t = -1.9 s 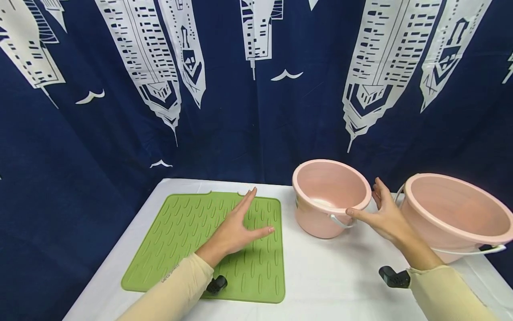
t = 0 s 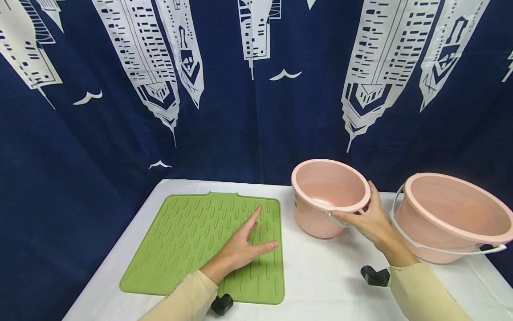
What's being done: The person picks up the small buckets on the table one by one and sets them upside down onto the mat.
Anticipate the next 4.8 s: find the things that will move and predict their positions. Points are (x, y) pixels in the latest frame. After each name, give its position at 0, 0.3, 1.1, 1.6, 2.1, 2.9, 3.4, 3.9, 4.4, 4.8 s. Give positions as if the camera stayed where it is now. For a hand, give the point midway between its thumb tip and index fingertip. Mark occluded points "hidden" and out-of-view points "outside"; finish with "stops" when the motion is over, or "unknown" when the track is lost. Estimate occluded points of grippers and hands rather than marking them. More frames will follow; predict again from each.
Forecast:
pink plastic bucket with white handle: (329, 199) (328, 200) (317, 198) (308, 194) (296, 196) (301, 190) (302, 190) (293, 194) (282, 201) (283, 214)
left hand: (274, 222) (273, 223) (275, 224) (269, 218) (270, 218) (264, 217) (264, 217) (252, 213) (238, 205) (247, 206)
right hand: (359, 194) (359, 193) (357, 193) (355, 191) (338, 193) (344, 196) (344, 201) (345, 201) (347, 208) (335, 217)

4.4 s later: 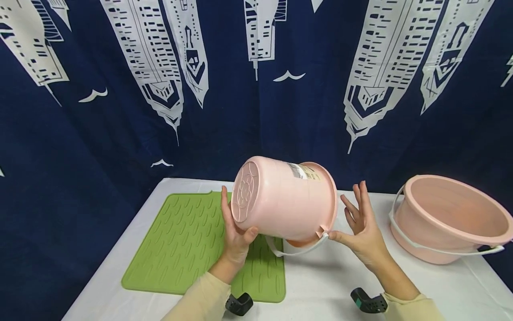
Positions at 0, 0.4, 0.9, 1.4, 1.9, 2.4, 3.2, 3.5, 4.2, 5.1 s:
pink plastic bucket with white handle: (285, 201) (287, 213) (293, 218) (290, 218) (282, 217) (249, 196) (165, 180) (156, 188) (173, 190) (186, 198)
left hand: (242, 204) (251, 205) (274, 212) (277, 214) (268, 210) (231, 190) (155, 178) (156, 182) (169, 186) (181, 181)
right hand: (349, 208) (338, 216) (326, 215) (312, 218) (310, 215) (318, 218) (323, 220) (324, 222) unknown

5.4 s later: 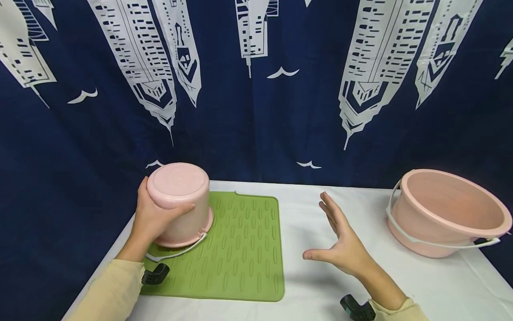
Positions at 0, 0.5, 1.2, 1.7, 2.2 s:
pink plastic bucket with white handle: (180, 205) (175, 211) (171, 214) stops
left hand: (172, 190) (164, 197) (157, 204) (153, 207) (171, 214)
right hand: (318, 223) (319, 225) (325, 225) (347, 219) (388, 212)

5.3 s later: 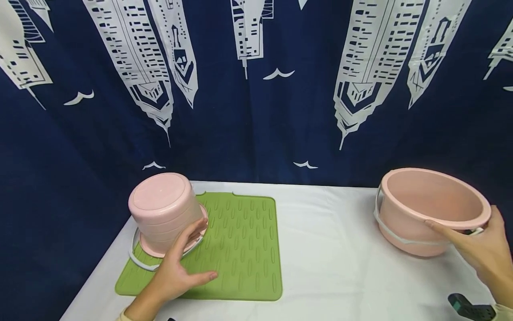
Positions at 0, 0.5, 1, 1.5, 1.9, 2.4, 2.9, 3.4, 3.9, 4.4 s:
pink plastic bucket with white handle: hidden (409, 207) (380, 202) (355, 204) (336, 206) (315, 214) (303, 219) (294, 225) (289, 225) (283, 229)
left hand: (217, 247) (220, 249) (230, 251) (240, 248) (251, 243) (259, 240) (263, 238) (264, 249) (259, 249) (254, 243)

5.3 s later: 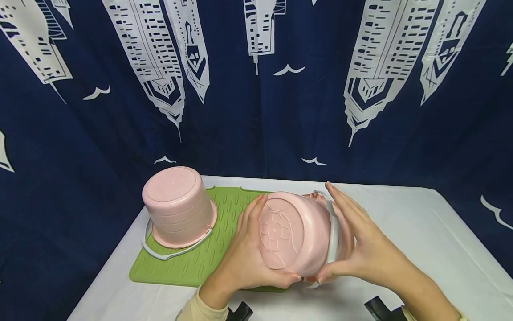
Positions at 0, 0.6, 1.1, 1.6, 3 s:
pink plastic bucket with white handle: (303, 236) (305, 238) (306, 230) (286, 230) (248, 215)
left hand: (287, 237) (299, 240) (282, 230) (272, 223) (242, 204)
right hand: (329, 232) (321, 239) (333, 230) (310, 225) (299, 220)

